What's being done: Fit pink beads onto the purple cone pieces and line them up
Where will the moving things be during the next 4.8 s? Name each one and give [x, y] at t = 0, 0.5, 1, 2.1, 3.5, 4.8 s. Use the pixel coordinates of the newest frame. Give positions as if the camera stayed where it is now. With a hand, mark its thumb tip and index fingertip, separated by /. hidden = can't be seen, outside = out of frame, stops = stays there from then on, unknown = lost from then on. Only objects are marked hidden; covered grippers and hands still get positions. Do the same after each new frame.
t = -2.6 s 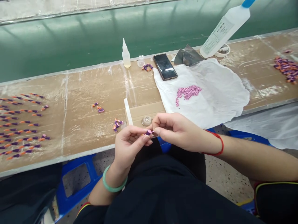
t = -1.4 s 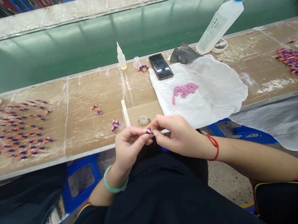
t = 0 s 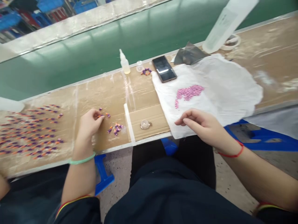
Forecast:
purple and orange cone piece: [102, 116] [108, 119] [151, 139] [171, 137] [170, 140] [167, 142]
left hand: [103, 117]/[100, 117] [112, 120]/[104, 120] [148, 140]/[148, 142] [171, 135]/[172, 139] [172, 133]/[168, 139] [166, 137]/[165, 144]
right hand: [181, 120]/[181, 122] [186, 110]/[184, 112] [180, 109]/[178, 112] [179, 114]/[180, 118] [174, 132]/[175, 139] [171, 136]/[175, 143]

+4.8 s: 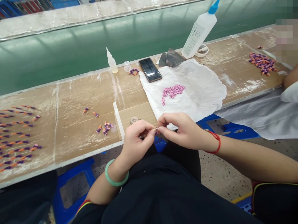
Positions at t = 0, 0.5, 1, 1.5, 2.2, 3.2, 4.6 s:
purple and orange cone piece: [156, 132] [147, 132] [122, 138] [123, 134] [127, 136] [136, 137] [130, 136]
left hand: [155, 130]/[155, 136] [146, 129]/[146, 132] [125, 135]/[124, 138] [129, 136]/[126, 135] [132, 138]/[130, 137] [139, 140]/[136, 138] [128, 136]/[129, 138]
right hand: [160, 129]/[163, 134] [157, 124]/[160, 129] [138, 118]/[140, 119] [139, 118]/[140, 120] [136, 134]/[140, 138] [143, 137]/[145, 142] [153, 121]/[151, 126]

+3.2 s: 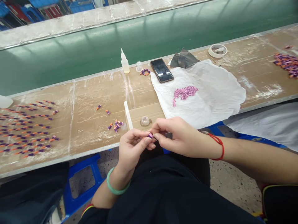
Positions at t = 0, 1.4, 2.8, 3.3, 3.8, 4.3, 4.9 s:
purple and orange cone piece: [151, 135] [145, 134] [107, 122] stops
purple and orange cone piece: [108, 112] [108, 112] [105, 113] [143, 135] [167, 124] [169, 126] [169, 129]
left hand: [154, 138]/[148, 136] [141, 133]/[143, 136] [106, 113]/[103, 113] [142, 134]/[140, 137] [169, 123]/[167, 128] [171, 124]/[170, 130] [167, 127]/[165, 132]
right hand: [156, 135]/[158, 140] [167, 121]/[165, 126] [190, 101]/[187, 102] [182, 99]/[182, 102] [178, 110]/[179, 114] [176, 120]/[173, 128] [172, 125]/[174, 130]

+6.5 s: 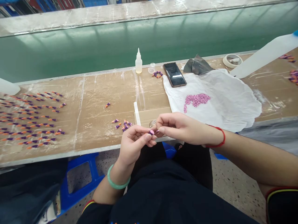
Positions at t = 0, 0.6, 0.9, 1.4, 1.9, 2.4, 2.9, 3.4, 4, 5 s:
purple and orange cone piece: [151, 133] [167, 141] [171, 143] [173, 141] [172, 137] [123, 124] hidden hidden hidden hidden
purple and orange cone piece: [108, 105] [108, 105] [108, 105] [108, 105] [108, 105] [108, 105] [108, 105] [116, 113] [163, 145] [163, 141]
left hand: [154, 135]/[150, 134] [171, 147]/[163, 142] [178, 148]/[166, 143] [182, 147]/[169, 142] [179, 142]/[167, 138] [122, 121]/[120, 122] [109, 106]/[109, 106] [118, 113]/[113, 114] [165, 142]/[158, 144] [164, 139]/[158, 142]
right hand: [158, 131]/[162, 134] [173, 142]/[177, 147] [176, 144]/[179, 148] [180, 142]/[184, 149] [177, 137]/[180, 143] [190, 124]/[184, 126] [196, 121]/[187, 124] [205, 116]/[199, 117] [190, 114]/[189, 114] [188, 114]/[189, 116]

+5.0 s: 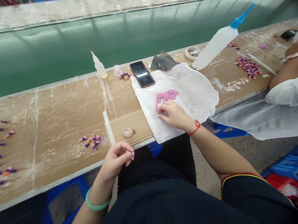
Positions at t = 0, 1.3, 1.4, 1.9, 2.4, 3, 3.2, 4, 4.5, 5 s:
purple and orange cone piece: [133, 154] [157, 162] [157, 161] [157, 162] [155, 166] [149, 167] [129, 163] [107, 162] [91, 183] [118, 217]
left hand: [132, 152]/[130, 154] [157, 151]/[154, 141] [156, 149]/[155, 142] [158, 146]/[157, 149] [158, 151]/[151, 154] [151, 152]/[146, 151] [132, 153]/[130, 151] [120, 155]/[119, 154] [113, 171]/[113, 161] [134, 185]/[127, 178]
right hand: [160, 114]/[161, 116] [157, 137]/[154, 144] [157, 139]/[156, 144] [156, 147]/[159, 148] [158, 148]/[159, 153] [158, 151]/[160, 158] [150, 147]/[155, 153] [131, 129]/[132, 131] [117, 158]/[125, 156] [137, 175]/[142, 177]

